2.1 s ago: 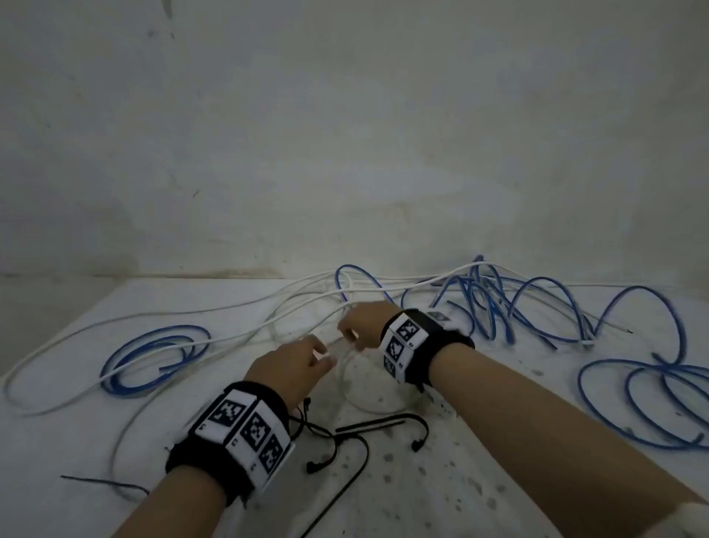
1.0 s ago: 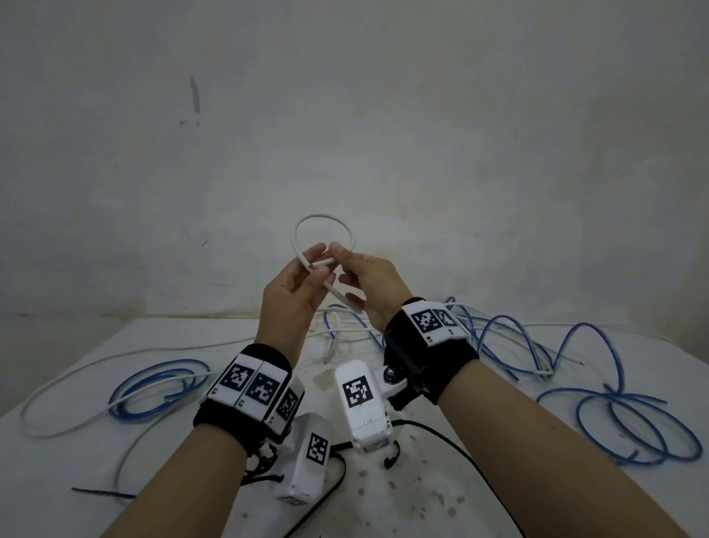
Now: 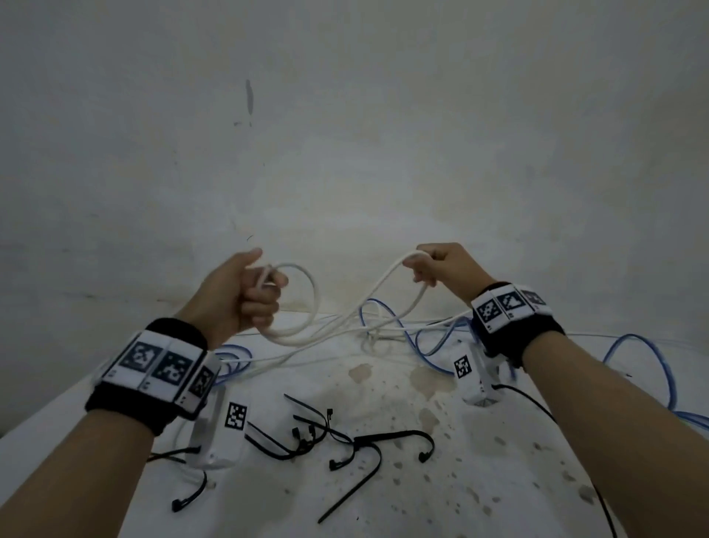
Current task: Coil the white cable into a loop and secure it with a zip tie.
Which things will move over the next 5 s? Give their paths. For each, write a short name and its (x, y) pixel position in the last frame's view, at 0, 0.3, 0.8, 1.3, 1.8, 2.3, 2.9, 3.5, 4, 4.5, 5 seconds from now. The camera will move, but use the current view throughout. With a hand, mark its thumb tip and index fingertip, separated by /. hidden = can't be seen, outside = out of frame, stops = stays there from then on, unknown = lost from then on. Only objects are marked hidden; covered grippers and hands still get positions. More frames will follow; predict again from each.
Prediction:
white cable: (310, 311) (335, 335) (353, 299) (294, 285) (294, 317) (340, 313) (255, 294) (307, 326) (374, 390) (340, 358) (371, 401)
left hand: (267, 255)/(278, 282) (309, 283)/(302, 308) (310, 270)/(346, 308) (268, 252)/(263, 268) (286, 275)/(293, 295) (292, 274)/(346, 301) (234, 261)/(214, 284) (278, 280)/(313, 302) (361, 326)/(362, 372) (331, 296)/(353, 333) (397, 359)/(368, 381)
right hand: (399, 263)/(414, 277) (383, 255)/(422, 260) (373, 229)/(355, 244) (332, 328)/(341, 349) (417, 283)/(441, 307) (362, 273)/(354, 289) (404, 340)/(414, 353) (437, 338)/(448, 349) (396, 289)/(392, 284) (341, 362)/(328, 369) (372, 361)/(344, 347)

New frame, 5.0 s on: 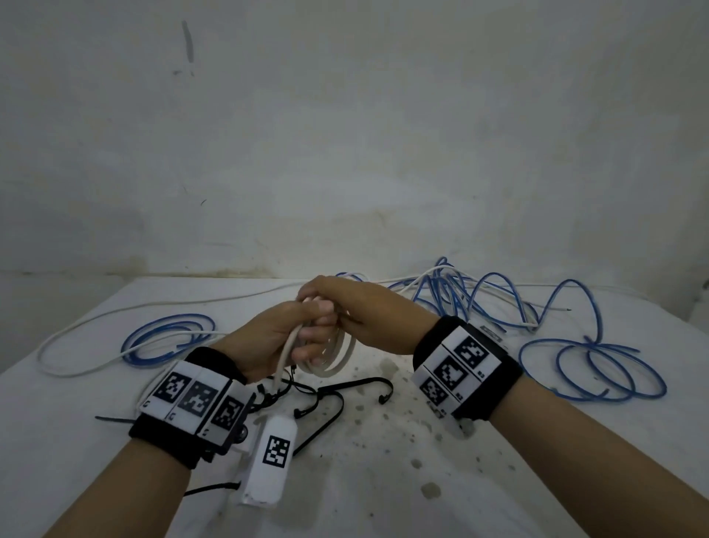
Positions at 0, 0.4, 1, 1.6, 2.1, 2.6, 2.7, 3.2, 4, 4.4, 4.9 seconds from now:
white cable: (325, 346) (322, 331) (316, 346) (316, 300) (314, 323) (286, 331) (258, 323) (248, 330) (280, 344) (275, 347) (296, 364)
black zip tie: (363, 384) (363, 384) (363, 384) (363, 384) (363, 384) (363, 384) (363, 384) (348, 347) (283, 324) (276, 334) (281, 304)
left hand: (345, 302)/(320, 325) (293, 258)/(308, 289) (282, 270)/(304, 307) (276, 282)/(290, 268) (297, 298)/(304, 297) (259, 284)/(272, 313) (234, 281)/(254, 308) (230, 283)/(251, 312) (261, 290)/(260, 306) (250, 291)/(239, 294) (278, 304)/(298, 312)
right hand: (327, 311)/(299, 299) (318, 300)/(303, 278) (323, 307)/(313, 298) (343, 281)/(338, 273) (320, 294)/(313, 259) (300, 313)/(304, 308) (324, 354)/(325, 345) (365, 348)/(369, 343) (282, 330)/(285, 327) (272, 338)/(278, 333) (283, 297)/(287, 276)

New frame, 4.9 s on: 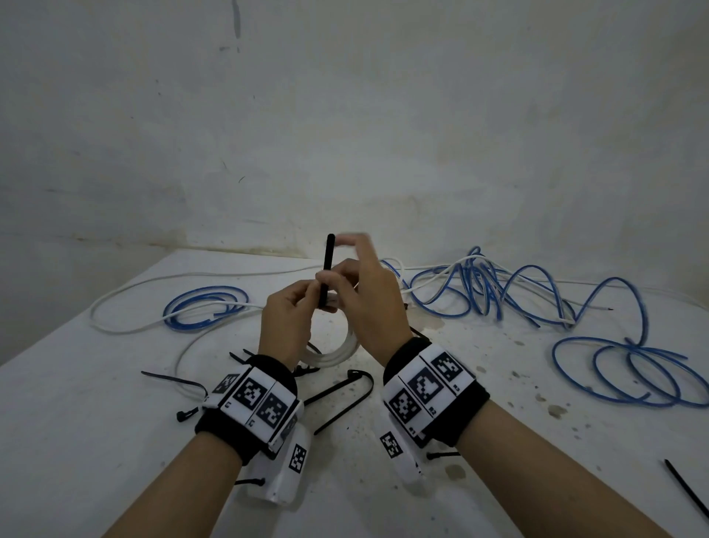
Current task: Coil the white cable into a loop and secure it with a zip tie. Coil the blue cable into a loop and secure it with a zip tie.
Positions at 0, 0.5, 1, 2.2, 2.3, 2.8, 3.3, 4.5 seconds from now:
white cable: (330, 336) (315, 338) (299, 348) (306, 351) (300, 353) (239, 362) (86, 373) (3, 384)
blue cable: (206, 308) (206, 308) (206, 308) (206, 308) (206, 308) (206, 308) (206, 308) (190, 308)
black zip tie: (327, 272) (312, 290) (300, 296) (313, 304) (306, 302) (295, 276) (225, 280) (35, 353)
left hand: (315, 277)/(334, 287) (302, 277)/(318, 275) (297, 280)/(312, 276) (309, 284)/(329, 286) (301, 283)/(321, 290) (302, 299)/(307, 299) (238, 307)/(233, 289) (87, 380)/(49, 353)
right hand: (322, 270)/(327, 250) (315, 282)/(319, 283) (308, 285)/(314, 288) (308, 273)/(320, 279) (304, 271)/(308, 282) (302, 235)/(314, 243) (236, 245)/(238, 256) (199, 307)/(206, 301)

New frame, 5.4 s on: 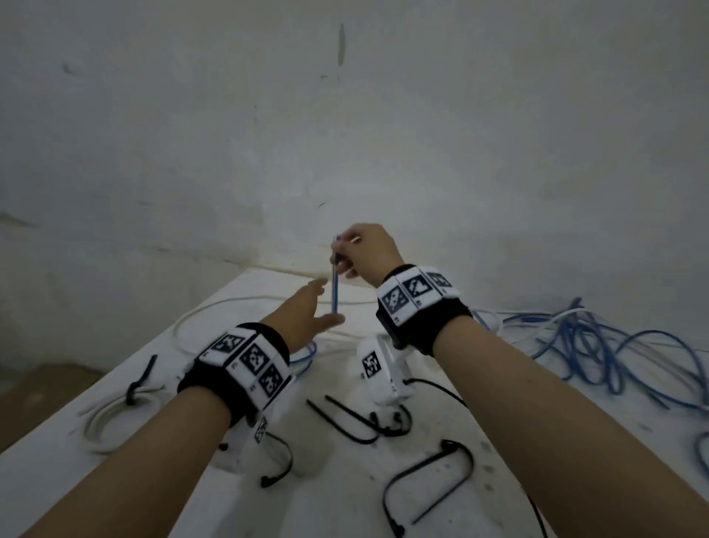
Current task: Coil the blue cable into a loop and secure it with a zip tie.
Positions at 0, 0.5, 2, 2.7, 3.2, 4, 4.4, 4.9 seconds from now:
blue cable: (335, 291) (457, 175) (387, 240) (391, 315) (427, 262) (336, 262) (330, 263) (466, 340)
left hand: (344, 312)/(330, 277) (471, 178)/(483, 204) (385, 163)/(394, 186) (379, 288)/(383, 315) (433, 298)/(455, 309) (333, 226)/(340, 212) (299, 225)/(294, 228) (501, 325)/(490, 356)
right hand: (335, 244)/(335, 250) (525, 179)/(528, 186) (453, 210)/(470, 225) (534, 203)/(538, 206) (537, 165)/(529, 166) (437, 382)/(412, 391) (480, 340)/(478, 351) (550, 260)/(576, 255)

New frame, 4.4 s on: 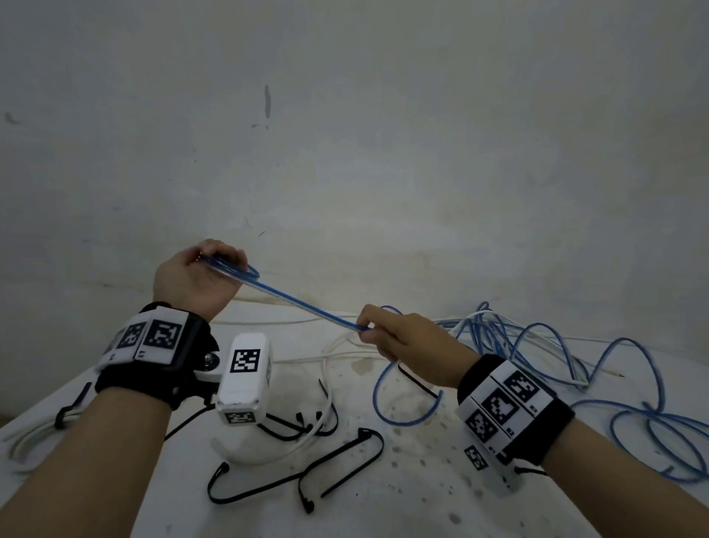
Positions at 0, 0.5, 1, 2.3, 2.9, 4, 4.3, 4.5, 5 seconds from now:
blue cable: (249, 280) (373, 338) (322, 322) (319, 288) (336, 352) (379, 336) (345, 322) (333, 314) (338, 306)
left hand: (209, 247)/(203, 249) (368, 314)/(354, 337) (290, 272)/(322, 288) (300, 245)/(312, 256) (350, 286)/(331, 335) (404, 331)/(403, 333) (311, 278)/(328, 309) (296, 278)/(312, 296) (321, 280)/(341, 298)
right hand: (361, 330)/(360, 340) (424, 266)/(441, 261) (352, 354)/(329, 364) (347, 356)/(327, 368) (350, 326)/(330, 280) (393, 312)/(395, 319) (403, 320)/(402, 310) (406, 331)/(393, 335) (336, 328)/(342, 328)

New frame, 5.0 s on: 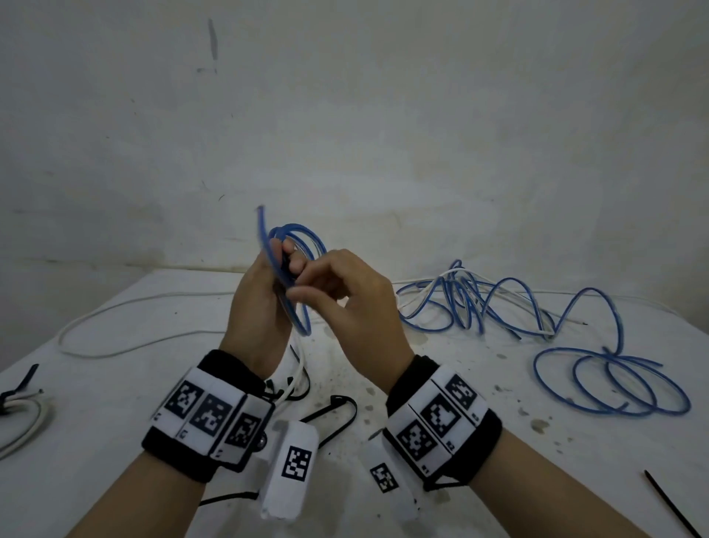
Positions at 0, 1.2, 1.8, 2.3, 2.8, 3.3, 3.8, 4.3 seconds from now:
blue cable: (295, 264) (321, 335) (318, 343) (290, 348) (246, 337) (267, 336) (267, 357) (276, 364)
black zip tie: (343, 418) (343, 418) (343, 418) (343, 418) (323, 440) (279, 318) (240, 328) (264, 322)
left hand: (275, 237)/(297, 255) (317, 303)/(321, 326) (318, 296)/(316, 329) (278, 304)/(276, 322) (227, 302)/(230, 317) (239, 294)/(251, 311) (243, 307)/(250, 303) (259, 304)/(275, 319)
right hand: (293, 288)/(299, 288) (349, 280)/(343, 275) (321, 337)/(287, 302) (282, 328)/(290, 318) (348, 420)/(342, 418) (283, 314)/(285, 308) (267, 331)/(261, 338) (282, 300)/(285, 290)

